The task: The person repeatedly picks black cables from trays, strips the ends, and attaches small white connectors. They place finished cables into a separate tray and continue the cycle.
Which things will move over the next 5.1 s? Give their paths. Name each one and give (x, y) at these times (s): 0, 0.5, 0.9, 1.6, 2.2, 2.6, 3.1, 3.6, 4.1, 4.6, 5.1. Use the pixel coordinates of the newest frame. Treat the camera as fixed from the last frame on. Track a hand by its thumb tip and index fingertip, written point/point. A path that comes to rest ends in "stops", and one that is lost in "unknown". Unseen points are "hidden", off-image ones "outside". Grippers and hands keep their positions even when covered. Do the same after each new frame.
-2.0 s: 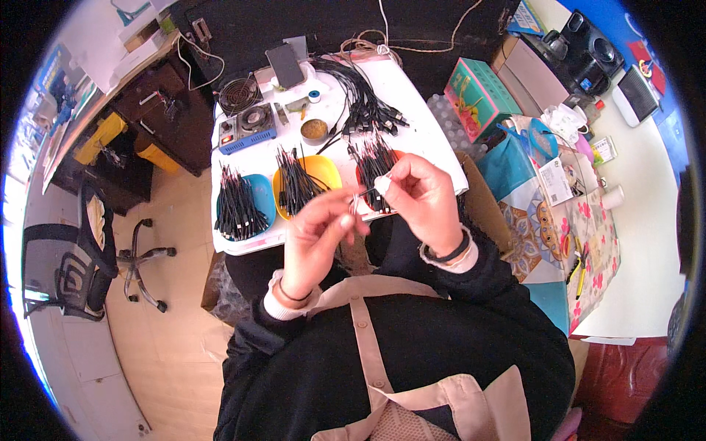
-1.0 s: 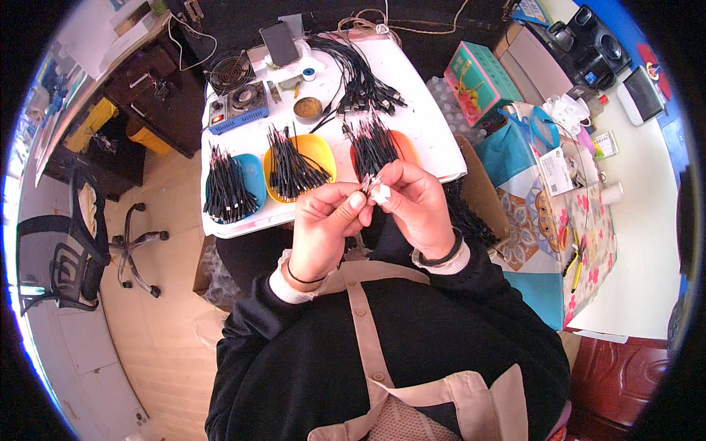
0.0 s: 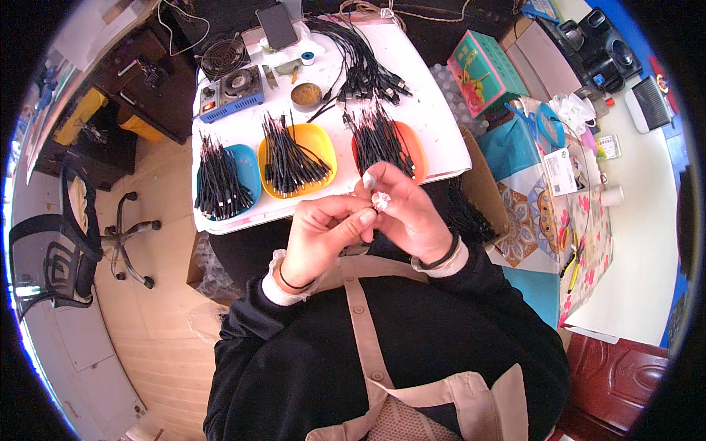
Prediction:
black cable bundle: (375, 209) (359, 214) (364, 233) (363, 215) (364, 236) (352, 238) (336, 266) (356, 235) (351, 231) (345, 277) (352, 234)
left hand: (368, 213)/(376, 214) (354, 222)/(361, 222) (356, 236)/(364, 240) (357, 225)/(359, 220) (356, 238)/(365, 238) (343, 241)/(352, 243) (328, 243)/(337, 234) (346, 237)/(348, 231) (345, 235)/(348, 228) (340, 236)/(349, 240) (342, 238)/(352, 228)
right hand: (380, 190)/(371, 185) (410, 167)/(412, 177) (385, 234)/(383, 220) (383, 219)/(383, 203) (377, 235)/(375, 223) (372, 238)/(366, 220) (393, 218)/(388, 196) (362, 228)/(361, 229) (367, 234)/(368, 227) stops

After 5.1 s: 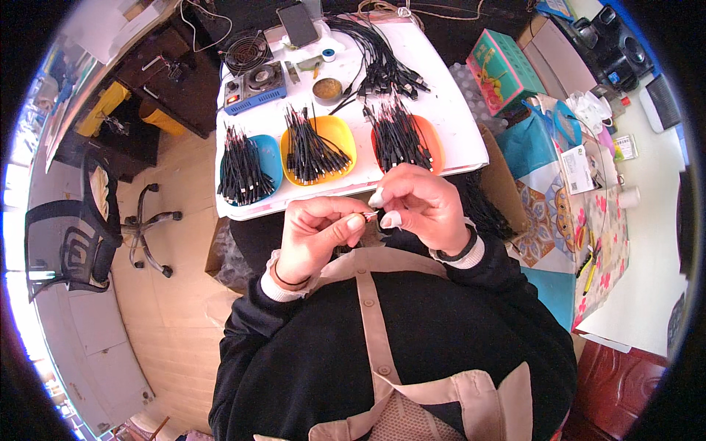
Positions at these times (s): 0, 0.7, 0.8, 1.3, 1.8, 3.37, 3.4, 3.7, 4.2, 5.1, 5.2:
black cable bundle: (368, 216) (312, 123) (305, 128) (290, 140) (286, 132) (329, 172) (346, 185) (532, 183) hidden hidden hidden
left hand: (359, 220)/(369, 211) (328, 82)/(327, 80) (327, 84)/(325, 83) (313, 94)/(311, 95) (309, 89)/(307, 87) (317, 122)/(322, 119) (340, 129)/(347, 123) (359, 134)/(363, 108) (260, 179)/(260, 176) (236, 144)/(234, 148) (232, 142)/(234, 142)
right hand: (384, 219)/(382, 207) (391, 175)/(384, 179) (389, 183)/(382, 184) (391, 184)/(384, 181) (388, 190)/(381, 186) (356, 194)/(350, 172) (354, 201)/(349, 178) (549, 178)/(539, 166) (505, 156)/(504, 162) (320, 137)/(329, 137) (321, 134)/(328, 134)

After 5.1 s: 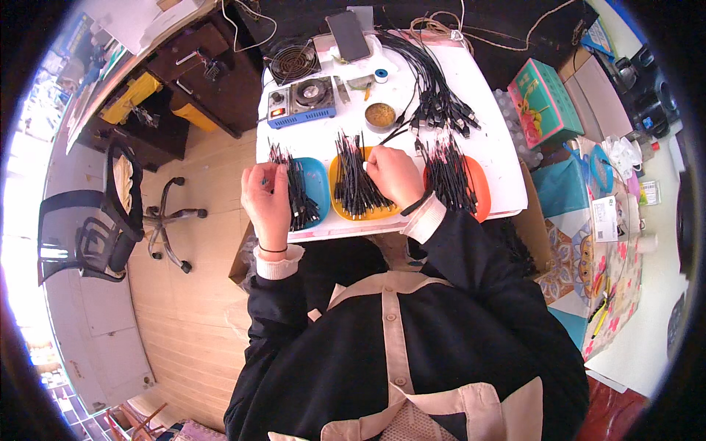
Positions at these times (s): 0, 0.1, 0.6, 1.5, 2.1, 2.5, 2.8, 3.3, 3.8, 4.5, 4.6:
short black cable: (271, 179) (277, 175) (324, 203) (388, 241) (412, 225) (421, 233) (419, 232) (415, 213) (408, 227) (420, 238) (420, 242)
short black cable: (366, 176) (368, 179) (377, 174) (391, 241) (415, 223) (423, 231) (421, 231) (416, 213) (415, 231) (421, 241) (421, 242)
short black cable: hidden hidden hidden hidden hidden hidden hidden (460, 189) (468, 187) (430, 216) (432, 221)
left hand: (282, 166)/(279, 169) (279, 164)/(281, 163) (318, 182)/(324, 182) (387, 209)/(399, 202) (404, 225)/(412, 228) (410, 240)/(424, 230) (415, 236)/(424, 238) (412, 211)/(419, 213) (409, 194)/(419, 193) (426, 207)/(436, 203) (428, 211)/(438, 209)
right hand: (368, 164)/(376, 165) (369, 162)/(376, 163) (375, 152)/(381, 150) (397, 222)/(400, 218) (437, 209)/(431, 205) (435, 218)/(428, 217) (432, 221)/(425, 223) (467, 172)/(470, 175) (469, 172)/(473, 173) (450, 215)/(450, 211) (454, 211)/(455, 204)

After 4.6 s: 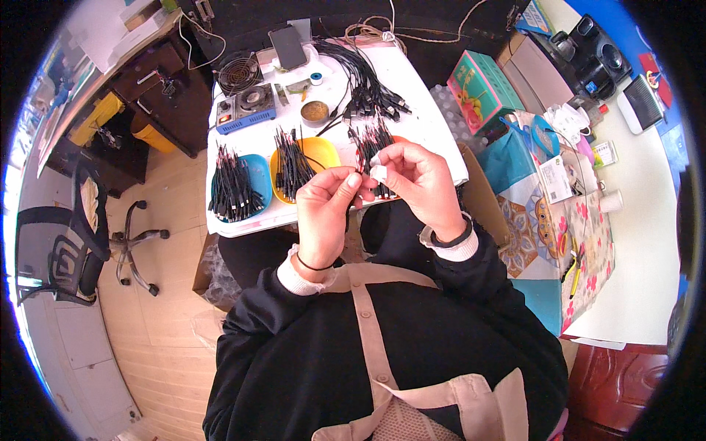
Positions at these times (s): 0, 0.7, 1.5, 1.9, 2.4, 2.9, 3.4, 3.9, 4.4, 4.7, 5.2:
short black cable: (352, 207) (369, 192) (336, 186) (356, 115) (309, 191) (350, 218) (372, 230) (383, 232) (385, 237) (388, 245) (391, 251)
short black cable: (353, 207) (370, 191) (337, 186) (358, 115) (312, 191) (351, 218) (373, 230) (384, 232) (386, 237) (389, 245) (392, 251)
short black cable: (360, 185) (370, 190) (337, 184) (359, 115) (312, 191) (351, 216) (374, 231) (385, 232) (387, 237) (390, 245) (393, 251)
long black USB cable: hidden hidden (387, 80) (364, 183) (339, 212) (355, 213) (375, 231) (385, 233) (387, 238) (390, 246) (393, 252)
left hand: (355, 176)/(364, 174) (365, 198)/(372, 203) (342, 165)/(353, 171) (352, 73)/(363, 78) (284, 144)/(297, 149) (340, 214)/(349, 220) (364, 229)/(367, 231) (380, 240)/(387, 239) (378, 242)/(387, 247) (380, 249)/(388, 256) (385, 255)/(395, 258)
right hand: (378, 172)/(378, 166) (378, 178)/(367, 177) (396, 87)/(400, 89) (369, 231)/(376, 227) (366, 255)/(372, 250) (374, 204)/(360, 194) (389, 231)/(386, 220) (393, 239)/(401, 233) (402, 239)/(398, 226) (403, 235)/(394, 231) (399, 239)/(390, 237)

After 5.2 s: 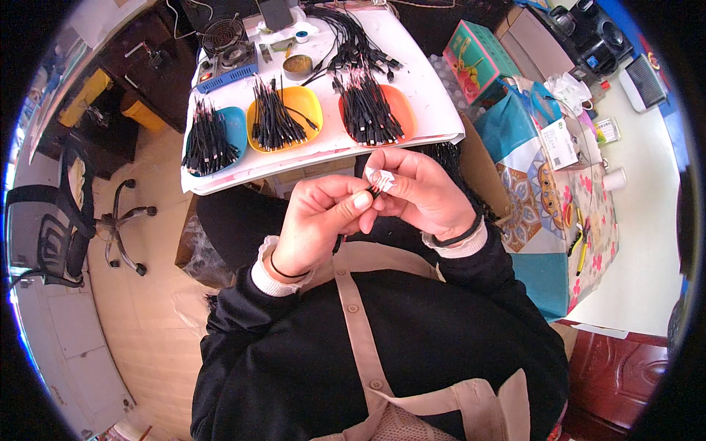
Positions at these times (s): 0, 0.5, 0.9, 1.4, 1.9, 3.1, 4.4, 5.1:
short black cable: (374, 192) (366, 182) (367, 184) (370, 184) (354, 188) (358, 195) (348, 203) (358, 219)
short black cable: (375, 192) (367, 182) (369, 184) (371, 184) (356, 187) (358, 195) (348, 203) (358, 219)
short black cable: (376, 192) (368, 183) (370, 185) (371, 185) (357, 189) (359, 196) (349, 204) (358, 220)
long black USB cable: (376, 193) (368, 183) (370, 185) (371, 185) (357, 190) (359, 196) (349, 204) (358, 220)
left hand: (366, 196)/(379, 201) (364, 190)/(377, 188) (364, 190)/(377, 190) (367, 189)/(379, 193) (352, 196)/(362, 203) (352, 206)/(358, 203) (338, 208)/(344, 202) (349, 222)/(354, 218)
right hand: (382, 175)/(372, 175) (373, 172)/(372, 159) (378, 170)/(363, 155) (377, 172)/(373, 151) (405, 148)/(402, 152) (376, 198)/(377, 182) (395, 185)/(397, 182) (372, 219)/(373, 215)

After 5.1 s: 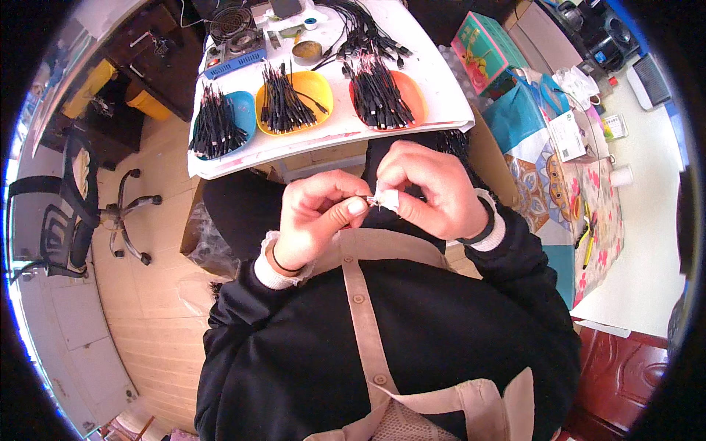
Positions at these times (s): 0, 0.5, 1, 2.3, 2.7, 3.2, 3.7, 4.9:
short black cable: (371, 200) (369, 193) (349, 238) (287, 64) (273, 88) (270, 84) (200, 106) (263, 112)
short black cable: (371, 200) (369, 193) (349, 238) (287, 64) (273, 88) (270, 84) (200, 106) (263, 112)
short black cable: (371, 201) (370, 194) (349, 238) (287, 64) (273, 88) (270, 84) (200, 106) (263, 112)
long black USB cable: (371, 201) (370, 194) (349, 238) (256, 118) (228, 150) (228, 149) (216, 163) (276, 125)
left hand: (361, 202)/(366, 199) (362, 192)/(367, 188) (356, 199)/(363, 196) (300, 32)/(302, 28) (296, 56)/(295, 55) (295, 52)/(294, 50) (232, 48)/(233, 45) (261, 45)/(269, 44)
right hand: (385, 199)/(386, 195) (384, 194)/(385, 179) (386, 201)/(383, 189) (346, 173)/(341, 172) (349, 180)/(343, 181) (347, 179)/(342, 178) (343, 185)/(341, 185) (322, 157)/(318, 141)

